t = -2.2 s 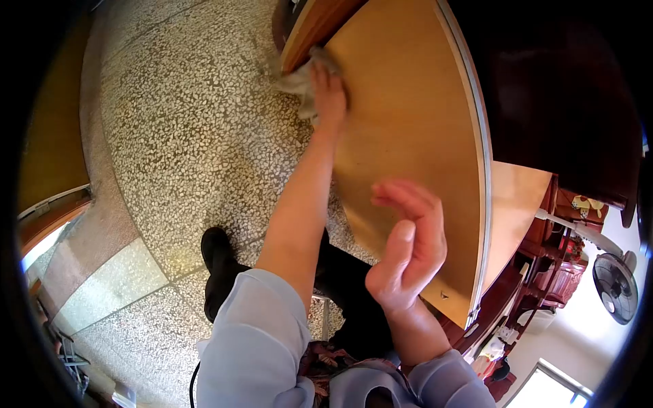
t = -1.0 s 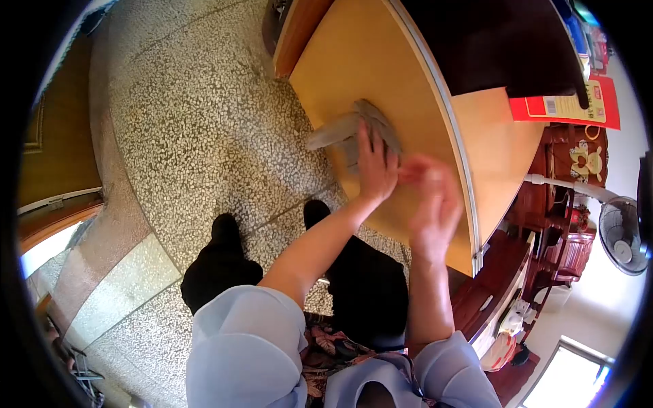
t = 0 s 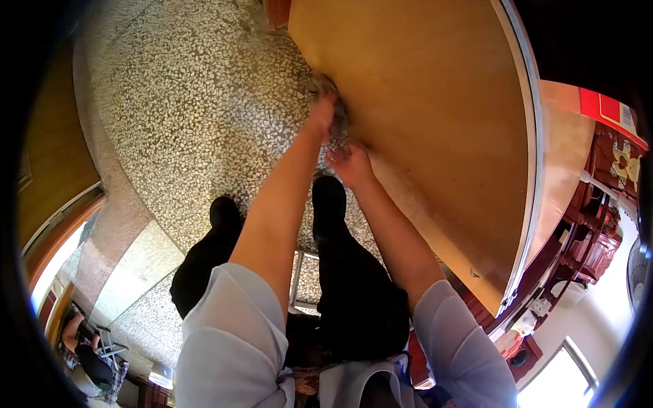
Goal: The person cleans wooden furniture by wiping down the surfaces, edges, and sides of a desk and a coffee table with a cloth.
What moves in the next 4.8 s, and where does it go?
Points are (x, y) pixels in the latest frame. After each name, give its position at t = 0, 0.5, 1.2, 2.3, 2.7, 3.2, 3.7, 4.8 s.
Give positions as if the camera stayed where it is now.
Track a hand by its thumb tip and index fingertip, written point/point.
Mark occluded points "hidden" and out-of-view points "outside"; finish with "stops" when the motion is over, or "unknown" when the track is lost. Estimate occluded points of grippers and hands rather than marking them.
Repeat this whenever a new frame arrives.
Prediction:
gray cleaning cloth: (331, 104) (371, 160) (362, 101) (370, 169) (483, 275) (470, 237) (382, 179) (401, 213)
left hand: (331, 92)/(334, 96) (378, 157)/(379, 147) (387, 116)/(383, 112) (380, 169)/(373, 167) (482, 285)/(484, 264) (463, 261)/(467, 245) (386, 189)/(380, 175) (393, 217)/(397, 205)
right hand: (347, 139)/(342, 139) (388, 188)/(382, 174) (391, 175)/(388, 145) (384, 199)/(383, 186) (469, 319)/(487, 287) (425, 256)/(429, 240) (379, 212)/(384, 196) (405, 254)/(417, 232)

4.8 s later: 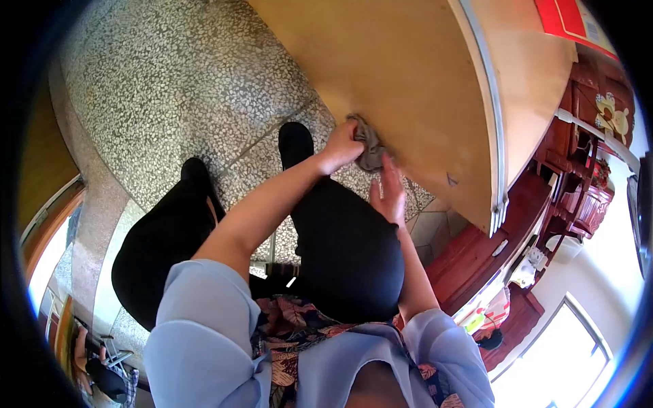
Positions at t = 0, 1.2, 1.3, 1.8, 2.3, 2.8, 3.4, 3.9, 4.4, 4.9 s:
gray cleaning cloth: (367, 143) (346, 143) (344, 139) (322, 107) (260, 20) (322, 129) (400, 172) (386, 129) (434, 235) (455, 165)
left hand: (359, 146)/(363, 135) (351, 161)/(348, 153) (351, 158)/(350, 144) (332, 115)/(323, 103) (277, 35)/(268, 24) (350, 144)/(350, 145) (397, 166)/(405, 157) (397, 147)/(404, 130) (435, 257)/(429, 246) (448, 175)/(443, 129)
right hand: (376, 181)/(385, 156) (359, 182)/(362, 164) (360, 166)/(360, 153) (331, 116)/(326, 111) (269, 39)/(263, 36) (343, 161)/(345, 151) (414, 192)/(413, 166) (383, 136)/(386, 120) (450, 244)/(442, 230) (446, 194)/(462, 170)

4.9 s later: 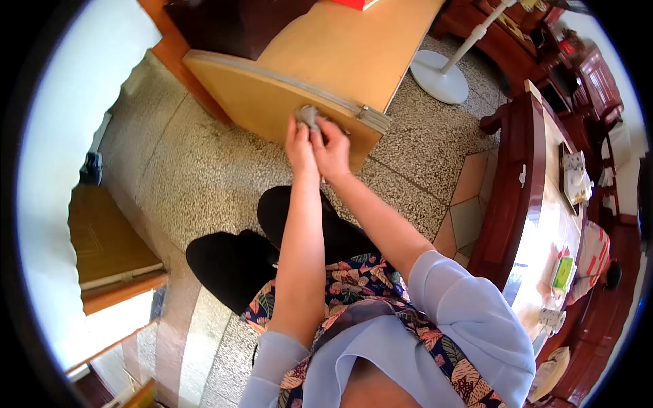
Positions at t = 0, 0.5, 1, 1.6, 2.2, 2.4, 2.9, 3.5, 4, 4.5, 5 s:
gray cleaning cloth: (308, 118) (353, 167) (396, 151) (374, 151) (404, 109) (386, 92) (394, 94) (408, 59) (392, 114) (391, 98) (396, 95)
left hand: (303, 123)/(298, 112) (356, 151)/(359, 156) (382, 149)/(391, 149) (369, 139)/(374, 144) (369, 140)/(373, 144) (370, 141)/(374, 146) (369, 140)/(373, 145) (365, 139)/(368, 145) (359, 142)/(363, 148) (359, 139)/(363, 144) (366, 122)/(361, 120)
right hand: (313, 131)/(317, 118) (358, 157)/(351, 154) (401, 150)/(402, 141) (374, 148)/(370, 144) (404, 117)/(405, 99) (391, 94)/(391, 77) (392, 104)/(395, 87) (410, 63)/(414, 53) (395, 113)/(392, 99) (396, 98)/(398, 84) (404, 90)/(406, 76)

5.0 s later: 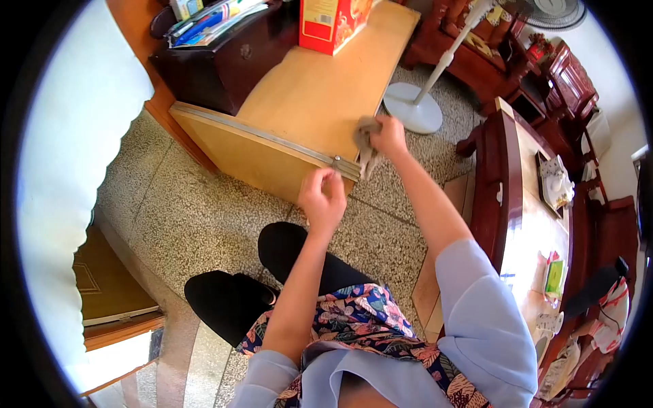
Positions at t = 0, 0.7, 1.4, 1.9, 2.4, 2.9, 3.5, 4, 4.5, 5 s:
gray cleaning cloth: (366, 140) (361, 109) (337, 92) (319, 73) (336, 113) (306, 62) (280, 90) (326, 86) (357, 126) (355, 69)
left hand: (336, 175)/(331, 173) (336, 120)/(323, 109) (314, 115)/(302, 104) (304, 99)/(282, 85) (285, 102)/(272, 93) (280, 100)/(267, 96) (266, 96)/(252, 89) (269, 99)/(257, 93) (282, 101)/(264, 92) (338, 93)/(321, 80)
right hand: (374, 134)/(375, 120) (357, 111)/(360, 102) (334, 98)/(333, 81) (297, 85)/(300, 67) (330, 134)/(315, 113) (290, 69)/(295, 55) (257, 115)/(253, 100) (316, 106)/(312, 86) (347, 151)/(342, 124) (335, 81)/(338, 63)

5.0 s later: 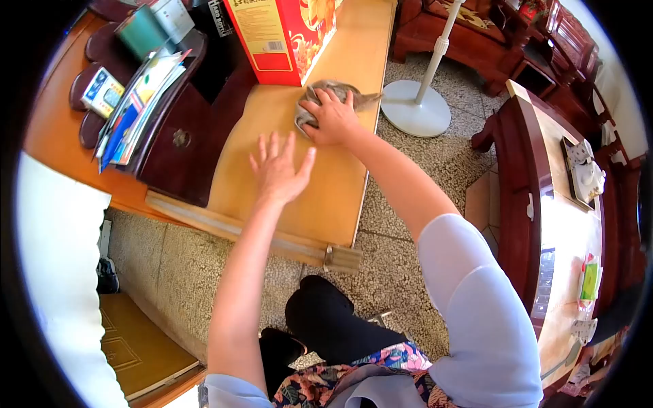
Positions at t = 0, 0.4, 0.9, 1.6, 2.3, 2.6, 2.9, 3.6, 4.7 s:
gray cleaning cloth: (329, 104) (345, 55) (372, 35) (357, 172) (342, 38) (330, 56) (298, 185) (322, 227) (313, 281)
left hand: (311, 152)/(288, 134) (358, 137)/(341, 109) (360, 136)/(342, 107) (332, 115)/(320, 104) (335, 121)/(323, 105) (329, 106)/(314, 88) (288, 105)/(277, 94) (318, 256)/(290, 227) (259, 335)/(252, 322)
right hand: (306, 128)/(305, 101) (326, 68)/(331, 51) (362, 37)/(371, 27) (363, 193)/(349, 164) (327, 46)/(337, 35) (332, 71)/(324, 57) (316, 208)/(286, 193) (354, 241)/(321, 238) (345, 291)/(316, 290)

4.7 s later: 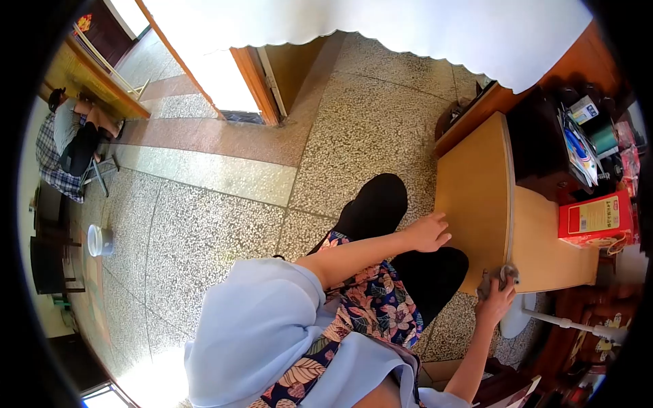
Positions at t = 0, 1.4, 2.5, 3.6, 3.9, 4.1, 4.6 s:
gray cleaning cloth: (497, 279) (473, 303) (369, 359) outside (295, 397) (269, 376) (322, 385)
left hand: (447, 237)/(445, 225) (498, 301)/(509, 292) (497, 297)/(507, 285) (496, 301)/(509, 286) stops
right hand: (487, 299)/(494, 283) (465, 305)/(478, 309) (366, 359)/(371, 359) outside (288, 392)/(291, 395) (267, 380)/(263, 377) (321, 386)/(322, 388)

